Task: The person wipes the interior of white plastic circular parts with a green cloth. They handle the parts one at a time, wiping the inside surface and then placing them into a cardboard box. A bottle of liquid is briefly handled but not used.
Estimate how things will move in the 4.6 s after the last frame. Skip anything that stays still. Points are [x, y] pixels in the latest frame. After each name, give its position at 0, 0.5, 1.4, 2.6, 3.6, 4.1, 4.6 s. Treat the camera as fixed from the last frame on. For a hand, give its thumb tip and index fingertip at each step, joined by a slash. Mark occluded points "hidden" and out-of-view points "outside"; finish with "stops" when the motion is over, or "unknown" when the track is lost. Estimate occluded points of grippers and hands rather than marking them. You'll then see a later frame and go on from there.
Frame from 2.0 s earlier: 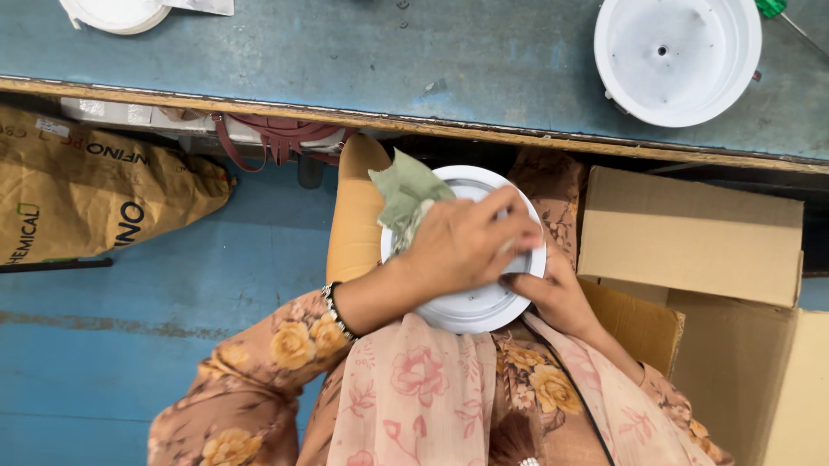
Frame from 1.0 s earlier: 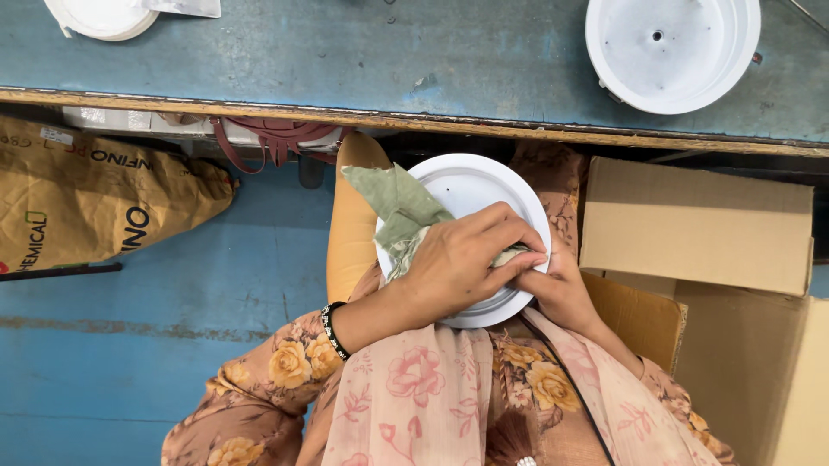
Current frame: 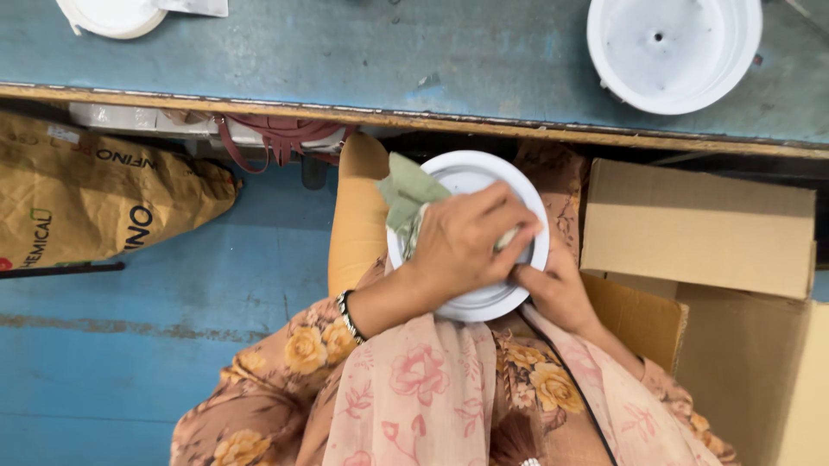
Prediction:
green cloth: [412, 203] [405, 180] [350, 189] [430, 224] [434, 227] [380, 219] [376, 219]
white round plastic housing: [468, 236] [474, 234] [489, 237] [483, 280] [480, 285] [496, 267] [533, 192]
left hand: [533, 234]/[524, 232] [528, 197]/[518, 194] [363, 133]/[362, 115] [472, 211]/[435, 213] [480, 215]/[444, 219] [399, 163]/[405, 184] [382, 159]/[395, 175]
right hand: [516, 271]/[506, 238] [515, 269]/[509, 240] [544, 274]/[540, 220] [545, 288]/[519, 221] [540, 291]/[518, 226] [558, 277]/[544, 223] [601, 209]/[597, 169]

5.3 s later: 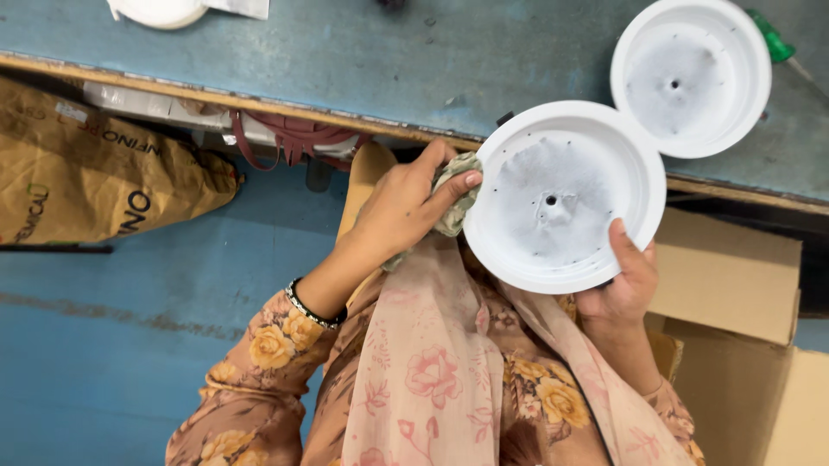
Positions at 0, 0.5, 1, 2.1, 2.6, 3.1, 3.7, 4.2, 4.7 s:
green cloth: [452, 201] [453, 153] [431, 136] [431, 136] [428, 148] [423, 132] stops
white round plastic housing: [561, 198] outside outside stops
left hand: [472, 176]/[450, 167] [485, 95]/[463, 83] [451, 44]/[432, 49] [457, 44]/[439, 48] [456, 76]/[449, 65] [444, 55]/[445, 50] [438, 53]/[439, 53] [444, 53]/[445, 49] [436, 51]/[438, 46]
right hand: [619, 225]/[616, 187] outside outside outside outside outside [503, 3]/outside outside [672, 64]/[627, 37]

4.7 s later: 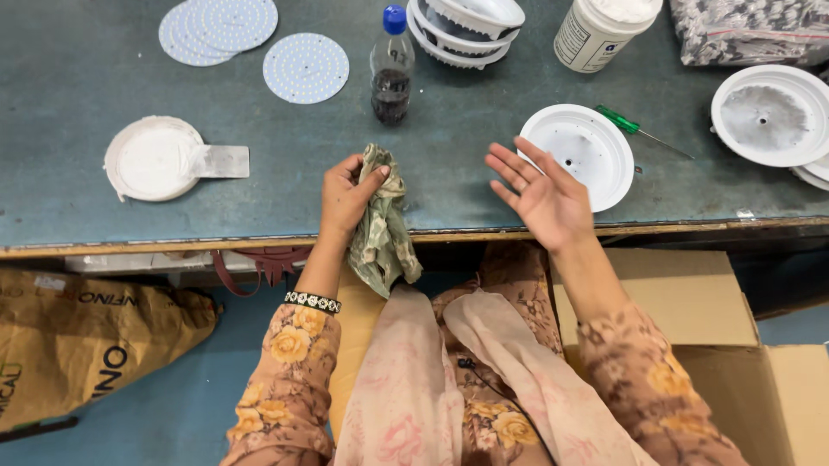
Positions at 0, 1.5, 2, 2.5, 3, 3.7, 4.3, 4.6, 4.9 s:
green cloth: [383, 227] [428, 248] [433, 183] [392, 212] [432, 166] [456, 153] [470, 151] [473, 162] [478, 167]
white round plastic housing: [576, 158] [534, 161] [511, 178] [511, 178] [510, 181] [510, 166] [514, 182] [511, 185] [515, 190]
left hand: [382, 171]/[383, 167] [405, 203]/[418, 198] [507, 122]/[520, 110] [450, 161]/[466, 153] [532, 136]/[539, 124] [549, 156]/[563, 146] [529, 240]/[546, 242] [543, 235]/[560, 233] [504, 264]/[520, 260]
right hand: [548, 155]/[515, 142] [571, 161]/[574, 129] [541, 158]/[536, 136] [540, 159]/[534, 137] [562, 136]/[531, 137] [607, 121]/[532, 131] [540, 144]/[532, 139] [529, 152]/[524, 144] [530, 151]/[524, 145]

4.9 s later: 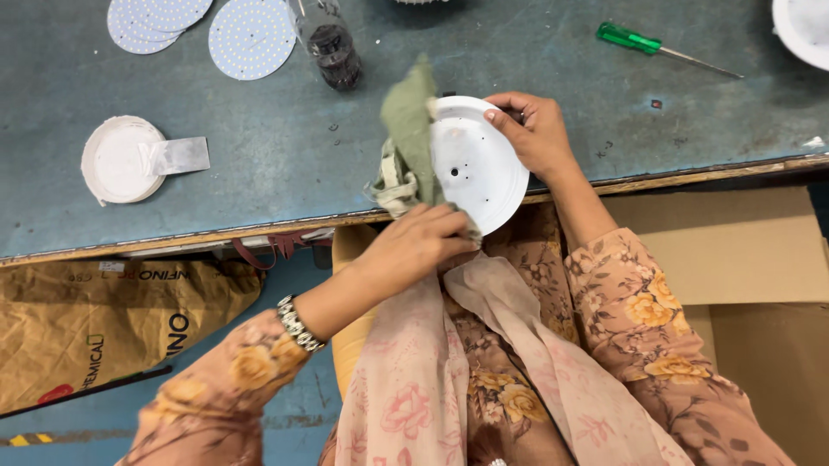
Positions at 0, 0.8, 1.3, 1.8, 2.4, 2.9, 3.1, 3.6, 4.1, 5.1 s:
green cloth: [409, 149] [328, 156] [330, 118] [316, 138] [351, 221] [358, 237] [370, 268] [367, 258] [313, 246] [371, 212]
white round plastic housing: [461, 167] [451, 176] [456, 179] [454, 177] [454, 173] [456, 165] [460, 177] [460, 167] [444, 185] [447, 195]
left hand: [450, 255]/[470, 249] [371, 214]/[385, 203] [421, 114]/[428, 114] [366, 179]/[386, 171] [424, 265]/[440, 242] [401, 257]/[424, 237] [460, 266]/[464, 252] [445, 255]/[445, 234] [364, 189]/[371, 178] [477, 175]/[490, 162]
right hand: [487, 113]/[481, 105] [480, 118]/[474, 111] [479, 117]/[473, 111] [477, 114]/[471, 109] [478, 113]/[470, 107] [487, 110]/[481, 105] [496, 129]/[489, 118] [485, 124]/[479, 115] [476, 133]/[478, 122] [475, 130]/[465, 120]

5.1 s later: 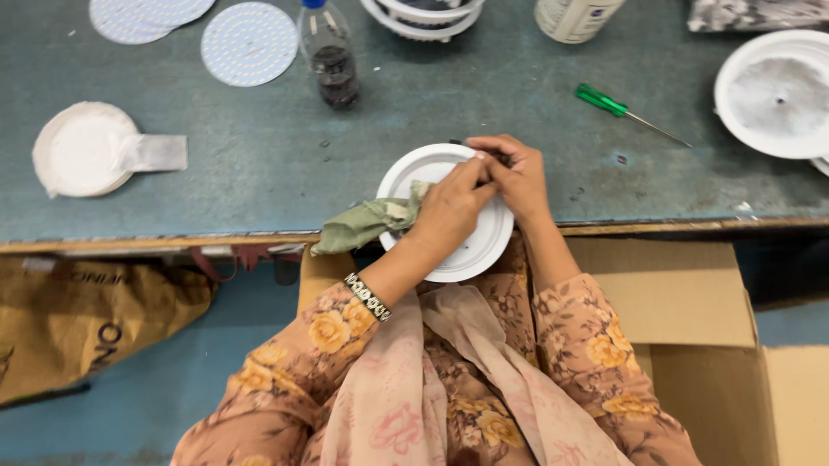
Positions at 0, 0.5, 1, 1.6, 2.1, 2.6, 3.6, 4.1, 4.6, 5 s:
green cloth: [373, 220] [415, 236] [398, 243] [395, 240] [398, 243] [343, 250] [327, 248] [339, 243] [345, 235] [342, 222]
white round plastic housing: [446, 212] [459, 228] [458, 230] [460, 210] [458, 209] [454, 211] [493, 109] [499, 96] stops
left hand: [480, 197]/[493, 187] [508, 235]/[543, 222] [454, 302]/[476, 301] [484, 275]/[494, 273] [499, 264]/[505, 265] [420, 293]/[431, 287] [355, 193]/[352, 186] [355, 199]/[353, 191] [348, 203]/[350, 194] [348, 187]/[343, 181]
right hand: [481, 155]/[471, 144] [474, 183]/[470, 160] [468, 188]/[460, 174] [479, 164]/[477, 153] [481, 161]/[478, 151] [481, 162]/[477, 151] [553, 101]/[543, 107] [618, 236]/[609, 237] [486, 312]/[489, 308] [525, 314]/[530, 314]

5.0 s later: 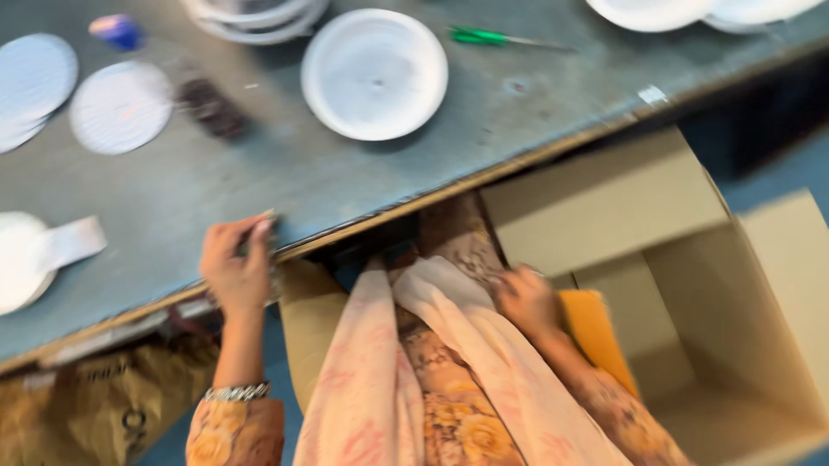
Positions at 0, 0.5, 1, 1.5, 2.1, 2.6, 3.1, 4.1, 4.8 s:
green cloth: [269, 259] [168, 338] [178, 334] [225, 309] [218, 218] [208, 243] [192, 274] [153, 280] [153, 280]
flat metal scraper: [70, 242] [70, 242] [70, 242] [70, 242] [70, 242] [70, 242] [70, 242] [60, 201] [255, 195]
left hand: [263, 223]/[256, 219] [244, 244]/[238, 238] [241, 232]/[235, 234] [178, 223]/[198, 235] [219, 234]/[206, 239] [196, 242]/[192, 250] [183, 250]/[179, 262] [171, 366]/[188, 364] [283, 266]/[286, 250]
right hand: [497, 282]/[502, 280] [535, 252]/[530, 252] [506, 255]/[506, 252] [327, 284]/[321, 251] [287, 205]/[272, 186] [250, 200]/[253, 189] [266, 230]/[254, 222] [33, 184]/[33, 214] [268, 198]/[181, 171]

